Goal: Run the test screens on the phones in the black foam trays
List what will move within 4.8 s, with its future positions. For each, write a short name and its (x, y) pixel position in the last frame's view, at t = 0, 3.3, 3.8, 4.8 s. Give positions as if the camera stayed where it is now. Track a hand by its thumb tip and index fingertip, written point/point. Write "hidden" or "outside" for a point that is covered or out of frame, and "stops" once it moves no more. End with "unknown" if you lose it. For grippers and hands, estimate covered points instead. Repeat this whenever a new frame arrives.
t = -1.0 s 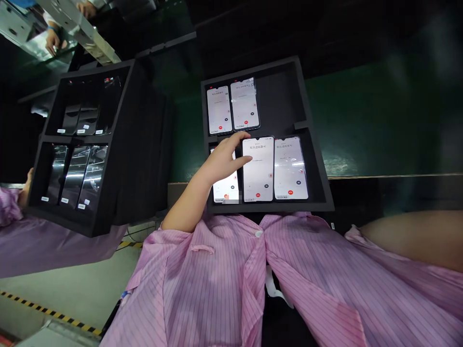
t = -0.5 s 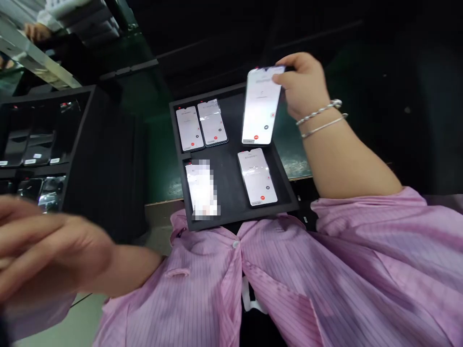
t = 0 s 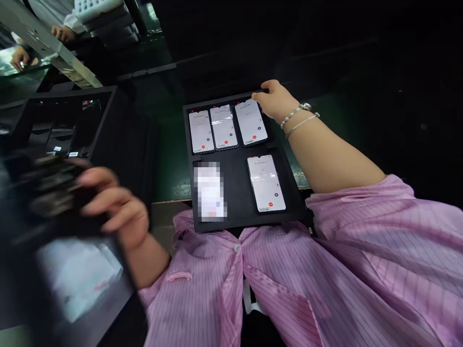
smartphone with white label: (76, 255) (274, 178) (233, 189) (237, 191)
left hand: (101, 187)/(113, 162) (231, 158)/(225, 144) (205, 158)/(200, 148) (207, 155)/(199, 143)
right hand: (254, 95)/(257, 92) (278, 169)/(252, 187) (240, 191)/(229, 179) (258, 217)/(244, 219)

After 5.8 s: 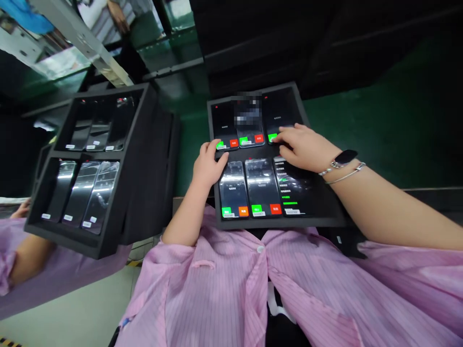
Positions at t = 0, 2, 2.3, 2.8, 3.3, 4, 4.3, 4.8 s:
left hand: (224, 155)/(220, 141) (236, 197)/(218, 170) (237, 196)/(220, 171) (261, 243)/(243, 234) (243, 206)/(234, 205) (236, 180)/(227, 171) (239, 223)/(228, 190) (243, 216)/(229, 190)
right hand: (281, 146)/(272, 143) (269, 156)/(271, 137) (290, 141)/(280, 130) unknown

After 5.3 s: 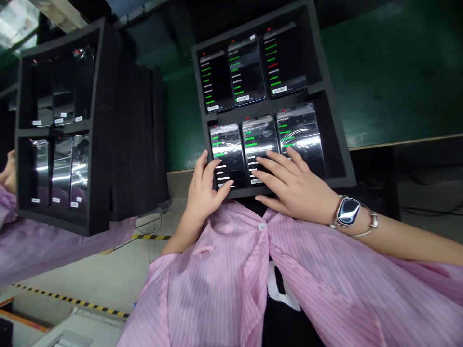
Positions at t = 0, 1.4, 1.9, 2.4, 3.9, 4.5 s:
left hand: (233, 182)/(220, 162) (215, 68)/(202, 62) (219, 98)/(204, 83) (218, 97)/(215, 100) (213, 99)/(215, 100) (215, 99)/(215, 98)
right hand: (257, 195)/(253, 173) (240, 68)/(244, 50) (237, 101)/(233, 85) (236, 105)/(238, 105) stops

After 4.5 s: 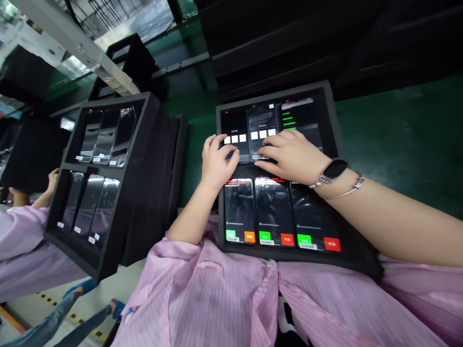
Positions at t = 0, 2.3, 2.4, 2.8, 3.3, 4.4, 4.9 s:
left hand: (236, 151)/(236, 148) (305, 280)/(313, 249) (310, 282)/(319, 247) (252, 159)/(230, 124) (243, 148)/(226, 130) (245, 240)/(233, 209) (247, 242)/(235, 209)

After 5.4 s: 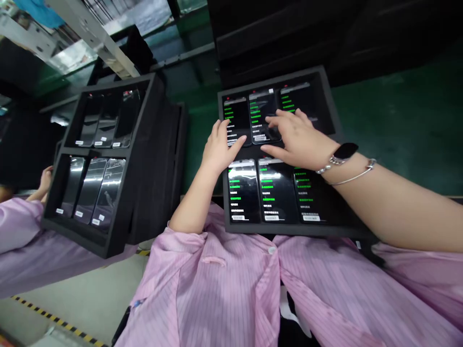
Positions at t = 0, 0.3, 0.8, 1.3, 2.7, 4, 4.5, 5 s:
left hand: (247, 138)/(230, 121) (250, 138)/(231, 122) (249, 136)/(231, 114) (241, 193)/(228, 163) (261, 229)/(258, 218) (264, 231)/(261, 217) (266, 229)/(261, 216) (258, 211)/(249, 188)
right hand: (263, 148)/(262, 125) (262, 147)/(262, 126) (321, 116)/(307, 108) (365, 181)/(365, 171) (271, 226)/(267, 210) (275, 229)/(272, 211) (274, 227)/(273, 210) (270, 228)/(280, 192)

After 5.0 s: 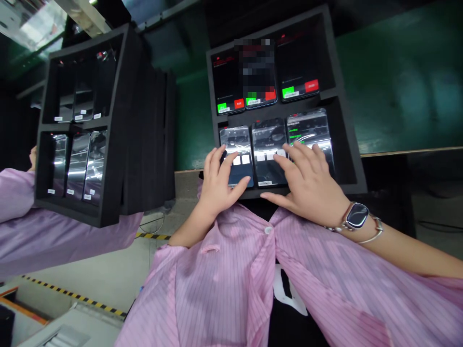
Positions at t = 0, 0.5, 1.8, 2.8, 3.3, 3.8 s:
left hand: (248, 178)/(238, 156) (245, 177)/(231, 150) (260, 120)/(248, 98) (244, 188)/(227, 153) (237, 180)/(221, 154) (243, 190)/(229, 163)
right hand: (260, 193)/(270, 156) (313, 182)/(315, 154) (292, 190)/(302, 175) (295, 189)/(302, 175) (304, 183)/(317, 149) (285, 205)/(283, 177)

